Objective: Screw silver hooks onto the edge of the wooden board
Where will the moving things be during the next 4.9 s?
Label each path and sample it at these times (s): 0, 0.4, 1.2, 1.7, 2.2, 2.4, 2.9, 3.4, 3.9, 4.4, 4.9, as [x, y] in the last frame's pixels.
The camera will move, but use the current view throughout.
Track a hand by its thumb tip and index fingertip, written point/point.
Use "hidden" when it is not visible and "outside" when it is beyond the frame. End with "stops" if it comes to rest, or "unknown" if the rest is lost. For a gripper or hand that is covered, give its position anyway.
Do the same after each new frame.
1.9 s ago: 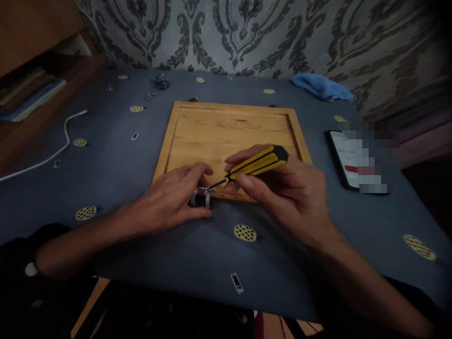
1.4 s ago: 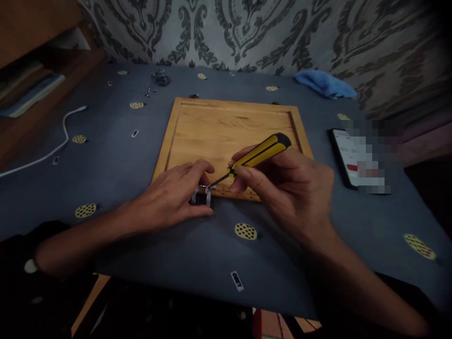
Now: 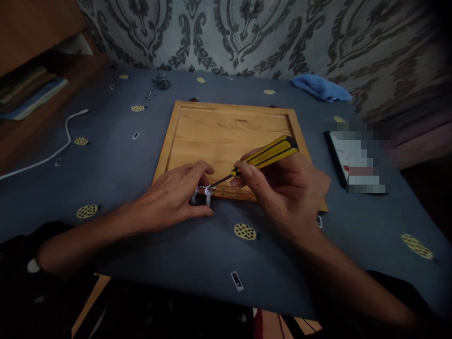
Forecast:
yellow and black screwdriver: [256, 162] [244, 180] [247, 152] [254, 158] [256, 162] [256, 162] [257, 169] [255, 167] [242, 156] [238, 148] [237, 142]
right hand: [228, 167]/[241, 173] [218, 188]/[224, 175] [220, 161]/[230, 160] [225, 161]/[238, 160] [225, 170]/[236, 168] [224, 170]/[236, 168] [221, 182]/[237, 180] [222, 177]/[237, 177] [225, 171]/[218, 152] [219, 156]/[226, 159] [217, 147]/[231, 155]

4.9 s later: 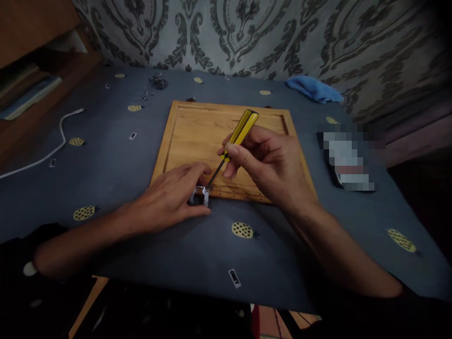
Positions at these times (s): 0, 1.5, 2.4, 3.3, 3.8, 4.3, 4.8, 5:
yellow and black screwdriver: [234, 144] [254, 159] [238, 157] [223, 142] [258, 148] [245, 155] [244, 160] [241, 167]
right hand: [215, 148]/[228, 156] [228, 166]/[240, 163] [221, 173]/[217, 163] [207, 147]/[223, 155] [229, 155]/[244, 158] [221, 162]/[236, 167] [217, 170]/[233, 172] [214, 177]/[229, 179]

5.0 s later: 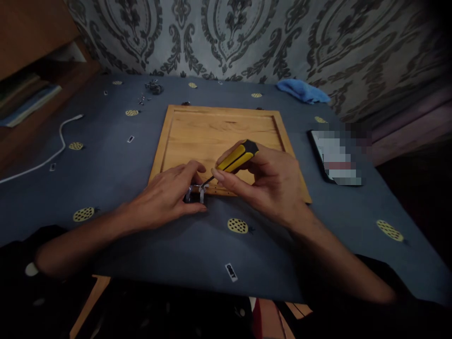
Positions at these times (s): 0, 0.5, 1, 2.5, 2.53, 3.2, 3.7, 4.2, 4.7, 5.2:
yellow and black screwdriver: [231, 163] [236, 170] [232, 157] [242, 155] [242, 155] [234, 167] [230, 160] [222, 148] [241, 149] [238, 154]
right hand: [207, 173]/[221, 175] [217, 177]/[223, 180] [209, 168]/[221, 166] [219, 158]/[231, 160] [218, 159]/[230, 161] [206, 179]/[218, 170] [206, 171]/[222, 174] [199, 153]/[211, 152] [220, 152]/[226, 147] [218, 158]/[226, 158]

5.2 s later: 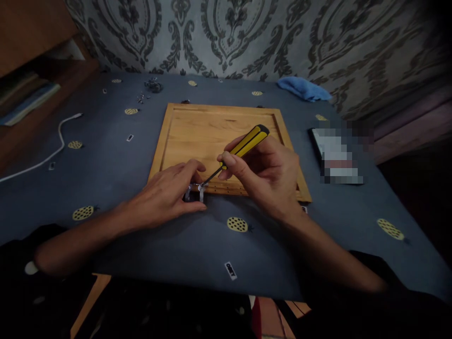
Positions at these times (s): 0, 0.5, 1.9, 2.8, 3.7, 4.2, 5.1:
yellow and black screwdriver: [237, 153] [230, 160] [221, 139] [236, 151] [228, 154] [226, 144] [222, 145]
right hand: [217, 156]/[225, 156] [207, 172]/[216, 167] [204, 150]/[215, 153] [213, 159]/[225, 160] [200, 167]/[216, 167] [207, 156]/[216, 157] [206, 153]/[216, 157]

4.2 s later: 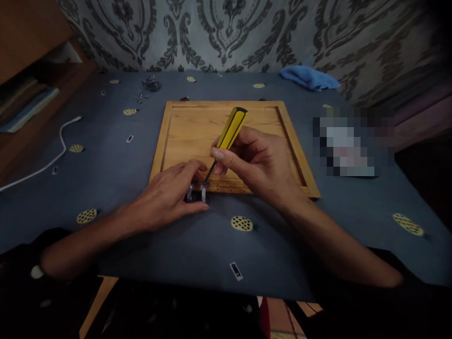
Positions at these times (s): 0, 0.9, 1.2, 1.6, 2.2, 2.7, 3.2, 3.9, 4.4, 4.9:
yellow and black screwdriver: [226, 142] [221, 143] [235, 145] [233, 146] [226, 153] [212, 142] [223, 141] [233, 145] [228, 152] [226, 146]
right hand: [206, 155]/[216, 156] [205, 153]/[216, 156] [216, 157]/[225, 158] [211, 158]/[223, 161] [203, 171]/[216, 172] [194, 150]/[215, 158] [202, 145]/[225, 155] [208, 155]/[229, 163] [206, 168]/[210, 163] [207, 160]/[215, 166]

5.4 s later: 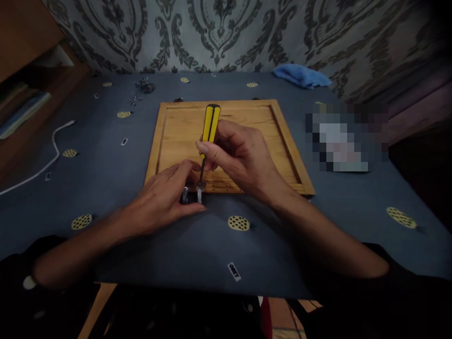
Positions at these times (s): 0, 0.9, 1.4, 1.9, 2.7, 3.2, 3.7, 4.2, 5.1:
yellow and black screwdriver: [208, 138] [224, 146] [214, 158] [216, 151] [217, 140] [225, 145] [222, 149] [214, 162] [214, 150]
right hand: [187, 149]/[207, 156] [202, 156]/[218, 165] [192, 174]/[208, 175] unknown

